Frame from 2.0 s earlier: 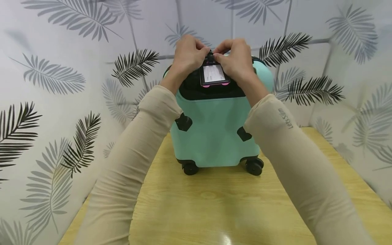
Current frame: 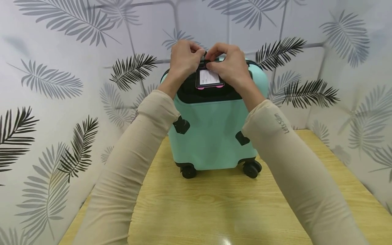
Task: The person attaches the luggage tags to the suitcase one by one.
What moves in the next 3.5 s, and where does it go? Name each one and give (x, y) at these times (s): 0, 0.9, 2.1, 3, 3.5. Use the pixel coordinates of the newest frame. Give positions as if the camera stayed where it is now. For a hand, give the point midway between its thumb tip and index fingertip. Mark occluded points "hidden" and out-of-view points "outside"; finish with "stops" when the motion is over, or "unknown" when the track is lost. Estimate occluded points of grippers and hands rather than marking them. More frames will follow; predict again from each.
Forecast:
left hand: (203, 56) (204, 50) (203, 51) (196, 68) (185, 82)
right hand: (207, 67) (209, 64) (217, 62) (231, 61) (243, 74)

